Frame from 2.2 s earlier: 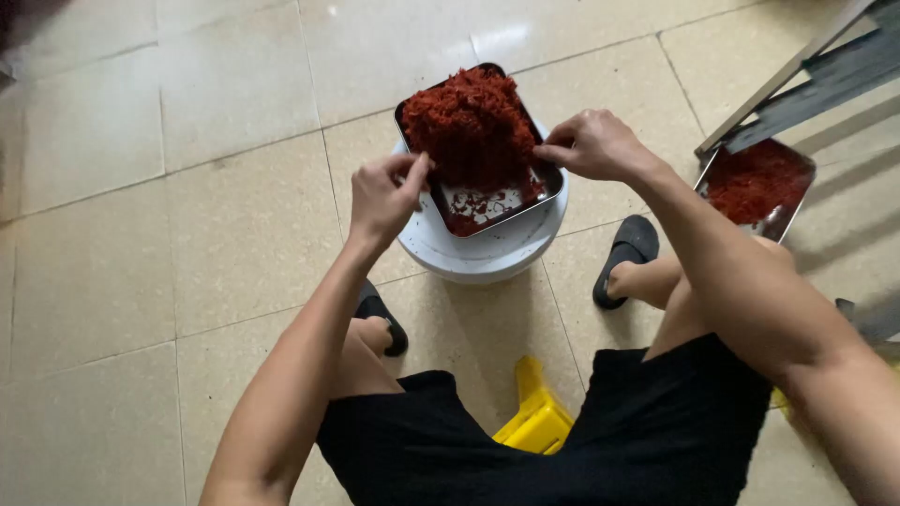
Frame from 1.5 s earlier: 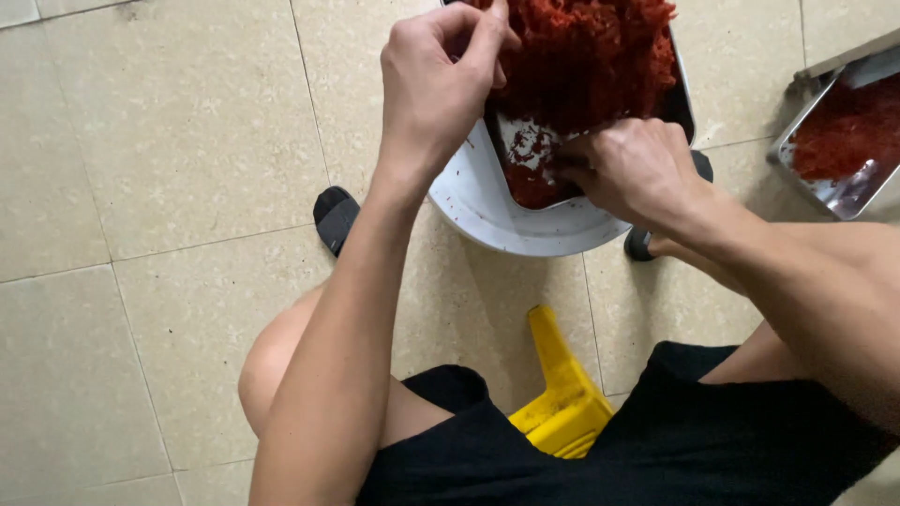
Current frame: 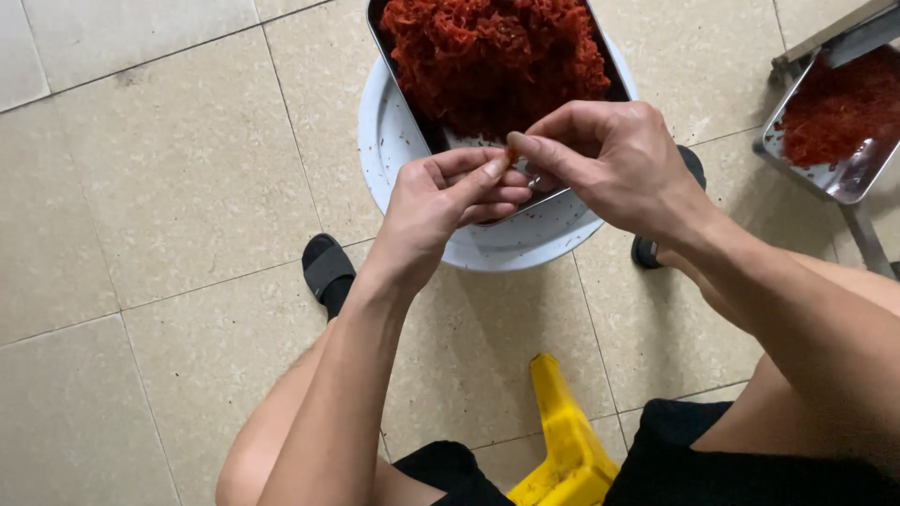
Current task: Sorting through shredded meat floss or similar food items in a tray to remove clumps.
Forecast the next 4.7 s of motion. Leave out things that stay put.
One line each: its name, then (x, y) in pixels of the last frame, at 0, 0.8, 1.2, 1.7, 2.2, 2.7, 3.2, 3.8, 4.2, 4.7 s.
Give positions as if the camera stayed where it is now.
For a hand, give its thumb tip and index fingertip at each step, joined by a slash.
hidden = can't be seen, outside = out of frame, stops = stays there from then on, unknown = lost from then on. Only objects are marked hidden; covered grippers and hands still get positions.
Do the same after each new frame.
clump of red meat floss: hidden hidden hidden (586, 143) (589, 152) (515, 142) (509, 144) (496, 141) (493, 139) (503, 146)
left hand: (496, 157)/(512, 155) (498, 163)/(514, 161) (496, 162)/(510, 159) (469, 193)/(473, 203) (497, 181)/(488, 185) (489, 133)/(519, 128) (493, 140)/(504, 133) (491, 143)/(500, 126) (488, 143)/(497, 125) (484, 138)/(500, 123)
right hand: (531, 148)/(526, 141) (523, 152)/(520, 143) (547, 127)/(547, 125) (610, 124)/(623, 111) (600, 157)/(609, 135) (529, 153)/(524, 126) (527, 132)/(524, 128) (524, 128)/(517, 132) (533, 118)/(528, 126) (523, 121)/(516, 120)

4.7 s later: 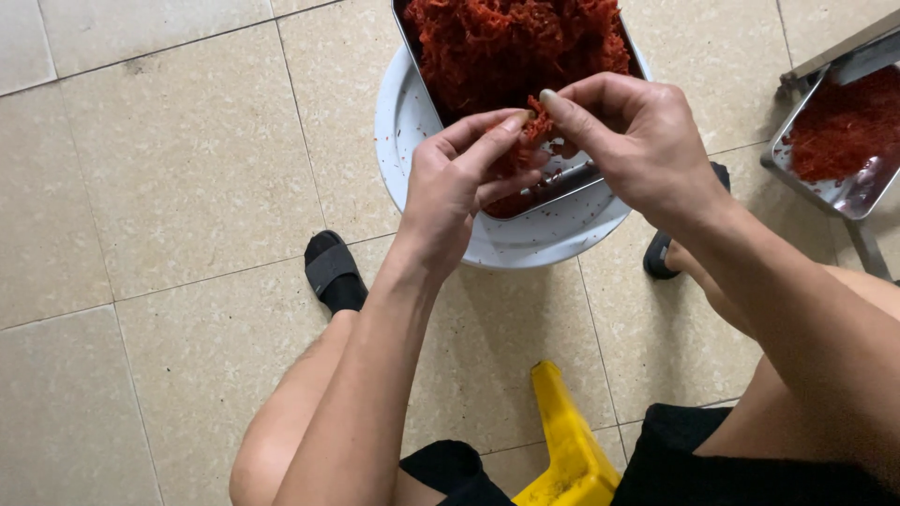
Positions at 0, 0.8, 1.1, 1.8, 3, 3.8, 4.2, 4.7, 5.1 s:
clump of red meat floss: (529, 136) (507, 140) (529, 133) (513, 126) (500, 157) (498, 122) (483, 114) (508, 128) (505, 134)
left hand: (512, 126)/(527, 113) (503, 129)/(511, 117) (517, 135)/(529, 117) (520, 128)/(524, 118) (514, 135)/(526, 131) (497, 122)/(508, 117) (487, 111)/(497, 104) (517, 126)/(525, 119) (522, 131)/(531, 119)
right hand: (552, 111)/(543, 111) (574, 87)/(556, 99) (565, 99)/(544, 106) (547, 116)/(544, 84) (537, 118)/(535, 112) (557, 100)/(553, 105) (550, 126)/(547, 115) (545, 124)/(541, 120) (552, 117)/(547, 113)

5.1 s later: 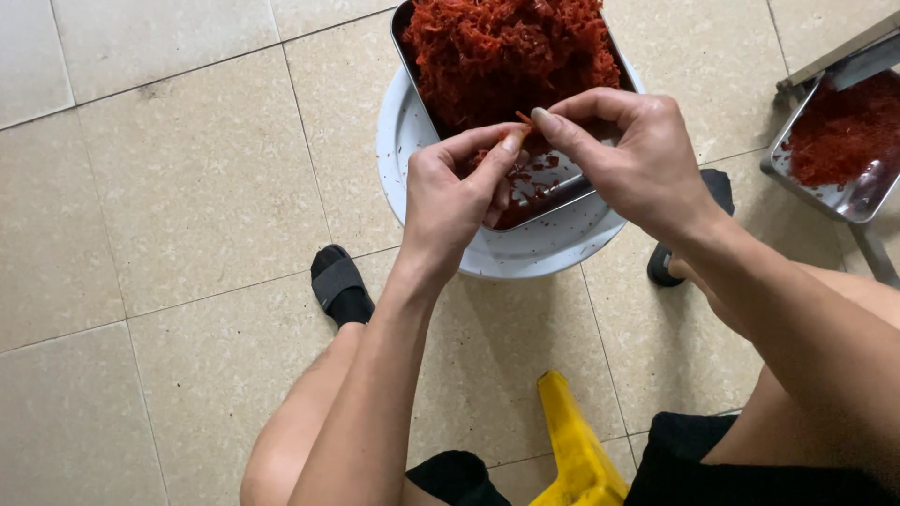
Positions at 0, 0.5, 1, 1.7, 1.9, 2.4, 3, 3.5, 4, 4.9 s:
clump of red meat floss: (501, 145) (496, 152) (492, 155) (489, 150) (489, 149) (491, 166) (443, 174) (460, 141) (477, 142) (480, 143)
left hand: (517, 142)/(525, 130) (522, 141)/(525, 133) (522, 145)/(528, 132) (517, 135)/(521, 130) (515, 136)/(520, 125) (510, 152)/(513, 139) (447, 168)/(439, 160) (470, 133)/(463, 128) (489, 135)/(483, 138) (486, 135)/(495, 155)
right hand: (545, 128)/(541, 124) (539, 132)/(538, 128) (534, 131)/(539, 132) (539, 130)/(541, 126) (536, 133)/(539, 127) (533, 142)/(534, 131) (474, 159)/(477, 165) (490, 121)/(486, 136) (495, 126)/(492, 141) (498, 127)/(495, 133)

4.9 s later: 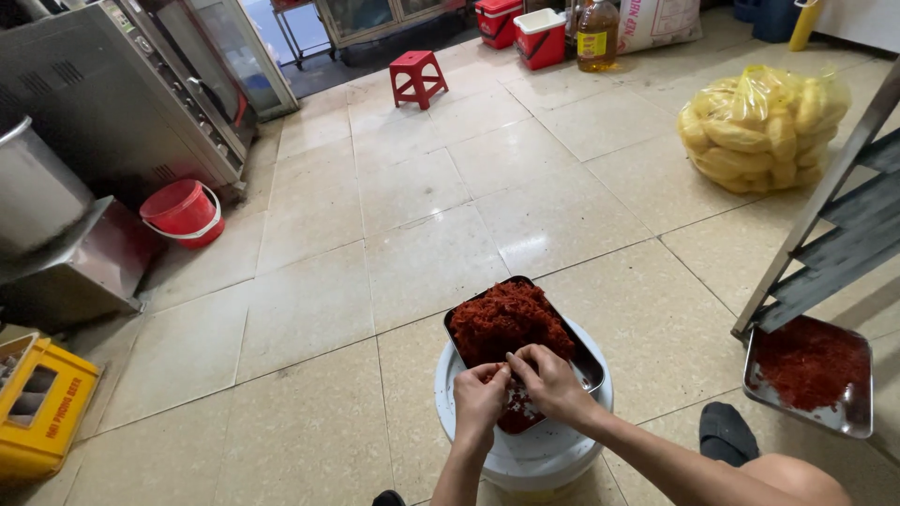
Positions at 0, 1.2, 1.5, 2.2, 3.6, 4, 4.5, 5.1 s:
clump of red meat floss: (503, 370) (497, 351) (507, 363) (500, 371) (507, 362) (505, 371) (513, 355) (495, 367)
left hand: (506, 364)/(514, 376) (494, 350)/(502, 355) (506, 362)/(515, 369) (494, 351)/(515, 359) (506, 358)/(517, 357) (515, 362)/(525, 359) (513, 358)/(520, 350) (510, 358)/(516, 352)
right hand: (513, 359)/(514, 364) (526, 335)/(529, 339) (533, 362)/(530, 354) (521, 357)/(520, 356) (524, 354)/(523, 348) (520, 348)/(523, 349) (526, 340)/(519, 345) (523, 350)/(526, 347)

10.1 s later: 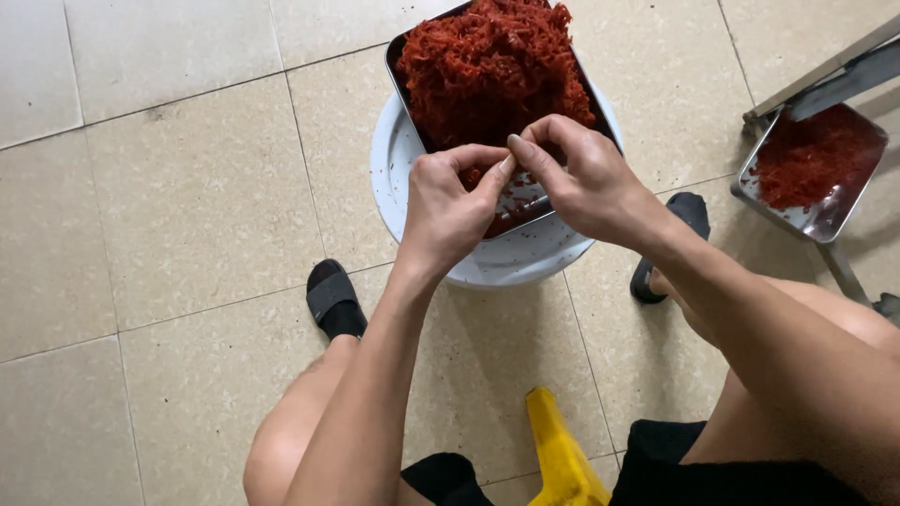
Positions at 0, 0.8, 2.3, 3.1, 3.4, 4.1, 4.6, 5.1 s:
clump of red meat floss: (477, 174) (475, 165) (476, 170) (467, 173) (473, 188) (477, 184) (511, 159) (500, 171)
left hand: (511, 160)/(515, 151) (501, 150)/(505, 144) (506, 153)/(512, 146) (490, 157)/(496, 152) (489, 186)/(492, 184) (468, 134)/(494, 127) (503, 149)/(521, 152) (503, 154)/(519, 155)
right hand: (515, 149)/(518, 159) (519, 149)/(516, 140) (513, 142)/(515, 143) (519, 159)/(520, 151) (524, 174)/(519, 157) (504, 181)/(502, 165) (526, 139)/(525, 138) (524, 147)/(519, 145)

